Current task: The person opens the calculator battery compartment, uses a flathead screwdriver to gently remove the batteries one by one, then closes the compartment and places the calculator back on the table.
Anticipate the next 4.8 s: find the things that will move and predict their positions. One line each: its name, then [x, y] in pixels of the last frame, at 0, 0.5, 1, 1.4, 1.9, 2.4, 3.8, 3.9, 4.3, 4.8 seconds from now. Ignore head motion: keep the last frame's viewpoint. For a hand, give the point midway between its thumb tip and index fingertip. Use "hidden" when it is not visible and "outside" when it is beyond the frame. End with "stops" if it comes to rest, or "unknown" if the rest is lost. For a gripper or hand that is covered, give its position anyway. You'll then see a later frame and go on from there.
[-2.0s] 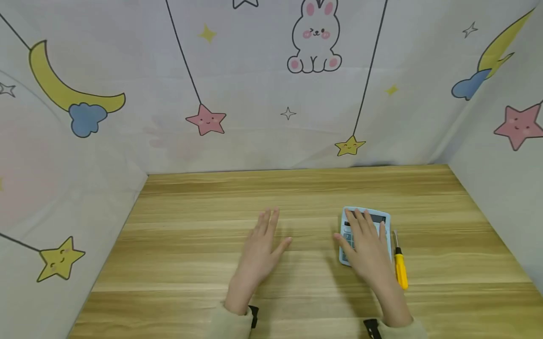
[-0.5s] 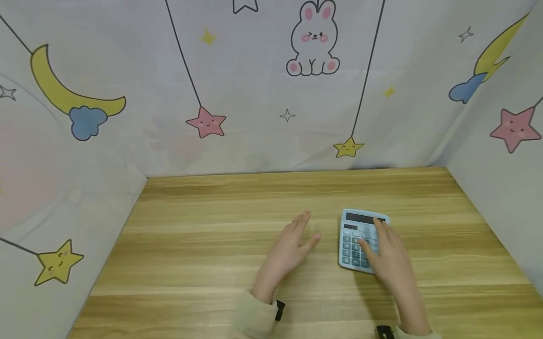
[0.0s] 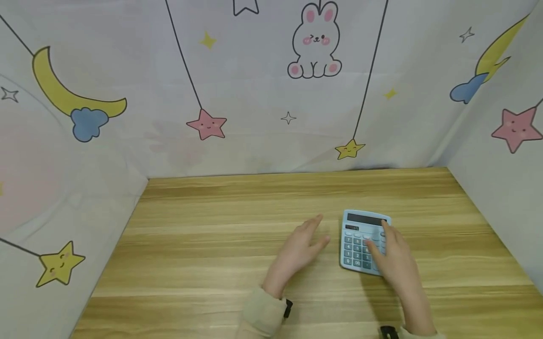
left hand: [320, 224] [325, 224] [332, 225] [338, 231] [339, 237] [337, 238] [339, 240] [339, 240] [339, 236] [339, 233]
right hand: [369, 229] [373, 229] [375, 230] [374, 230] [375, 232] [377, 230] [379, 237] stops

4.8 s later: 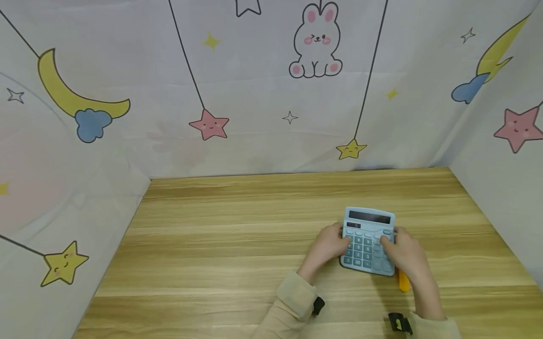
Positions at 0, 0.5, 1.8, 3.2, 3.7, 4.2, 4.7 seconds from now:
light blue calculator: [368, 241] [369, 238] [369, 228] [370, 223] [368, 223] [368, 222] [369, 218]
left hand: [341, 231] [340, 229] [339, 221] [339, 218] [338, 218] [337, 216] [335, 205]
right hand: [382, 232] [383, 230] [384, 220] [390, 216] stops

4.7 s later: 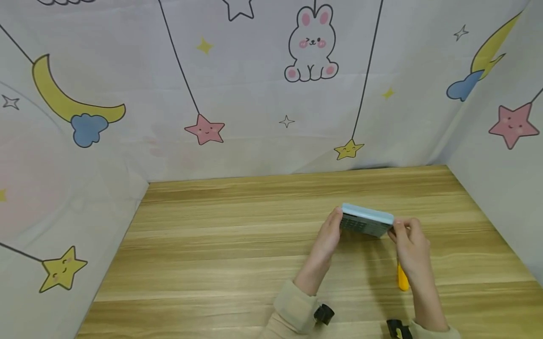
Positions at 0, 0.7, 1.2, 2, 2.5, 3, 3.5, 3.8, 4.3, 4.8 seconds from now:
light blue calculator: [367, 220] [369, 221] [369, 222] [370, 233] [368, 235] [367, 238] [366, 241] [365, 242] [364, 243] [363, 248]
light blue battery cover: hidden hidden hidden hidden hidden [367, 235] [366, 240] [366, 241] [364, 244] [364, 250]
left hand: [333, 208] [336, 208] [340, 211] [342, 219] [341, 225] [341, 227] [341, 230] [342, 232] [342, 236] [342, 243]
right hand: [388, 220] [388, 215] [387, 218] [383, 225] [379, 230] [376, 235] [374, 238] [372, 239] [371, 243] [371, 249]

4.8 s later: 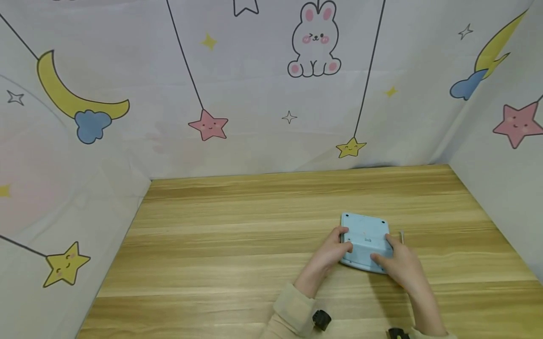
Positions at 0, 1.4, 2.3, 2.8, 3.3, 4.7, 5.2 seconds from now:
right hand: [373, 243] [367, 243] [355, 241] stops

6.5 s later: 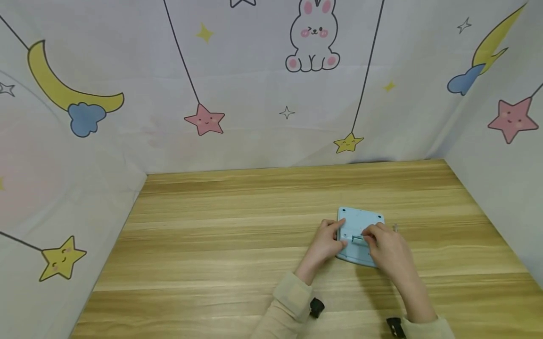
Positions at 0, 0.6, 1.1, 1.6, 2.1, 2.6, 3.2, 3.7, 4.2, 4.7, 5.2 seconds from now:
light blue battery cover: [361, 240] hidden hidden [352, 267] [355, 274] [355, 275] [355, 276] stops
right hand: [358, 235] [355, 242] [352, 250] [349, 257] [351, 264] [352, 266] [352, 266] [351, 266] [348, 262] stops

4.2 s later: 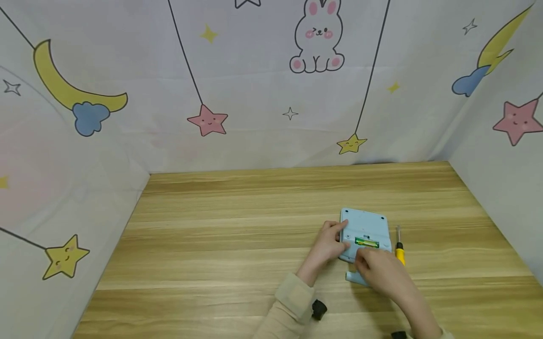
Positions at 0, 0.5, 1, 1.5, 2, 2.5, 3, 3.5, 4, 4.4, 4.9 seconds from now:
yellow-handled screwdriver: [400, 254] [400, 254] [400, 254] [400, 254] [400, 254] [400, 254] [400, 254] [400, 254] [400, 254] [395, 265] [394, 264]
right hand: [350, 262] [351, 262] [352, 258] [363, 249] [373, 247] [383, 249] [390, 253] [393, 253] [393, 256] [393, 260] [392, 261]

